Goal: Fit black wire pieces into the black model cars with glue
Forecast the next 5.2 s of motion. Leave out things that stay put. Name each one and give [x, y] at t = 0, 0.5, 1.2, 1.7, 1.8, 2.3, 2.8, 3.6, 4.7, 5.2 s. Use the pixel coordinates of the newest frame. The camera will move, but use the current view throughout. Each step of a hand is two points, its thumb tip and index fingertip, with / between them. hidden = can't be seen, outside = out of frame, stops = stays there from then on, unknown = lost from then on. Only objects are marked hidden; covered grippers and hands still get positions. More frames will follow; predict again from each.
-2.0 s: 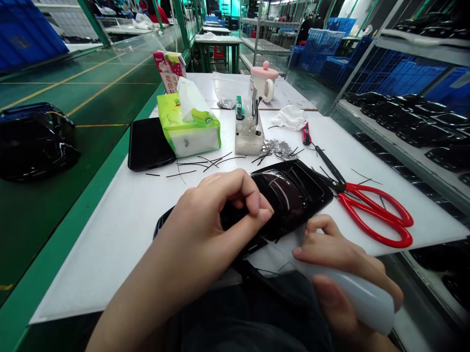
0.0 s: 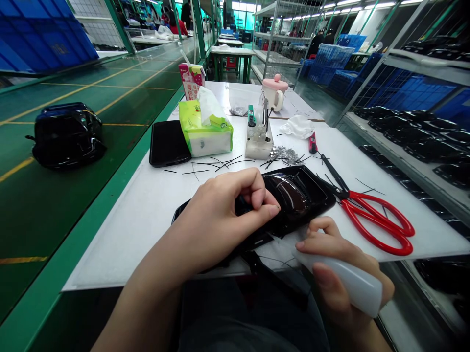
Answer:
white plastic glue bottle: [345, 281] [432, 190] [368, 155] [367, 163] stops
black tweezers: [333, 172] [333, 172] [333, 172] [333, 172] [333, 172] [333, 172] [338, 175] [422, 256] [363, 257] [344, 253]
left hand: [277, 205]/[252, 212] [272, 201]/[246, 212] [266, 211]/[252, 226] [271, 210]/[258, 224] [273, 211]/[258, 225] [278, 215]/[263, 228] [278, 216]/[264, 230] [268, 220]/[269, 237] unknown
right hand: [306, 263]/[301, 255] [381, 173]/[385, 145] [368, 157]/[383, 147] [346, 195]/[343, 197] [343, 210]/[338, 211] [345, 174]/[346, 168] [325, 155]/[332, 160] [352, 258]/[390, 252] [310, 257]/[328, 250] [305, 256]/[316, 250]

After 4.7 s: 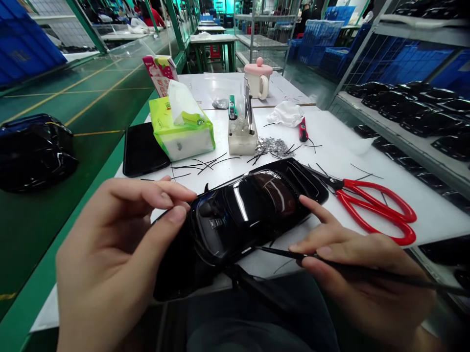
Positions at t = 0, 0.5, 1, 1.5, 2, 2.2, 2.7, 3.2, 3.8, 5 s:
black tweezers: [360, 272] [342, 267] [352, 266] [354, 265] [354, 244] [352, 242] [356, 247] stops
right hand: [303, 266]/[319, 264] [298, 263]/[307, 263] [294, 264]/[311, 262] [294, 255]/[310, 259] [289, 239]/[298, 250] [289, 240]/[300, 252] [293, 241]/[299, 247] [293, 240]/[301, 246] [292, 239]/[298, 247] [274, 243]/[285, 252]

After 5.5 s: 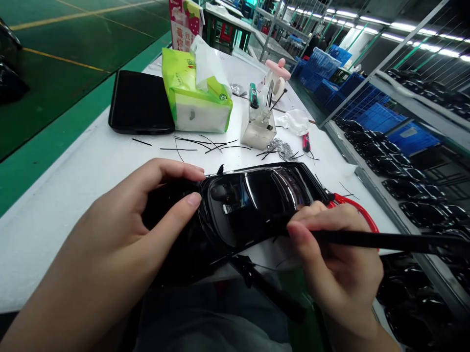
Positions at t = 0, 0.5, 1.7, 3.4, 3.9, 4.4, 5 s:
black tweezers: [375, 241] [354, 236] [334, 214] stops
thin metal needle tool: hidden hidden hidden [317, 79] [379, 200] [324, 241] [316, 241]
left hand: [200, 193]/[192, 178] [200, 194]/[193, 180] [191, 191]/[192, 184] [176, 194]/[181, 188] unknown
right hand: [288, 232]/[296, 243] [288, 228]/[300, 242] [279, 110]/[278, 115] [356, 24]/[348, 74] [464, 168]/[420, 198] [369, 237]/[355, 242] [351, 241]/[341, 250]

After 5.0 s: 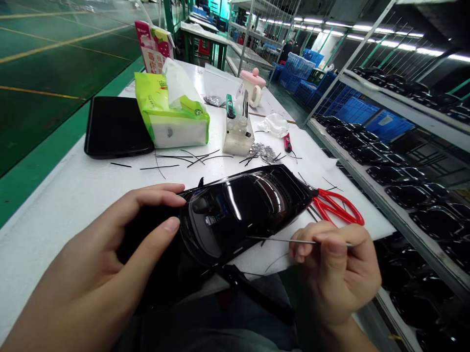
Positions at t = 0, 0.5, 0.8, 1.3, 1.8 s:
thin metal needle tool: [297, 242] [299, 244] [301, 247] [302, 248] [362, 158]
right hand: [327, 236]/[320, 247] [331, 243]/[324, 251] [328, 251]/[324, 256] [329, 252]/[324, 255] [463, 93]/[426, 132]

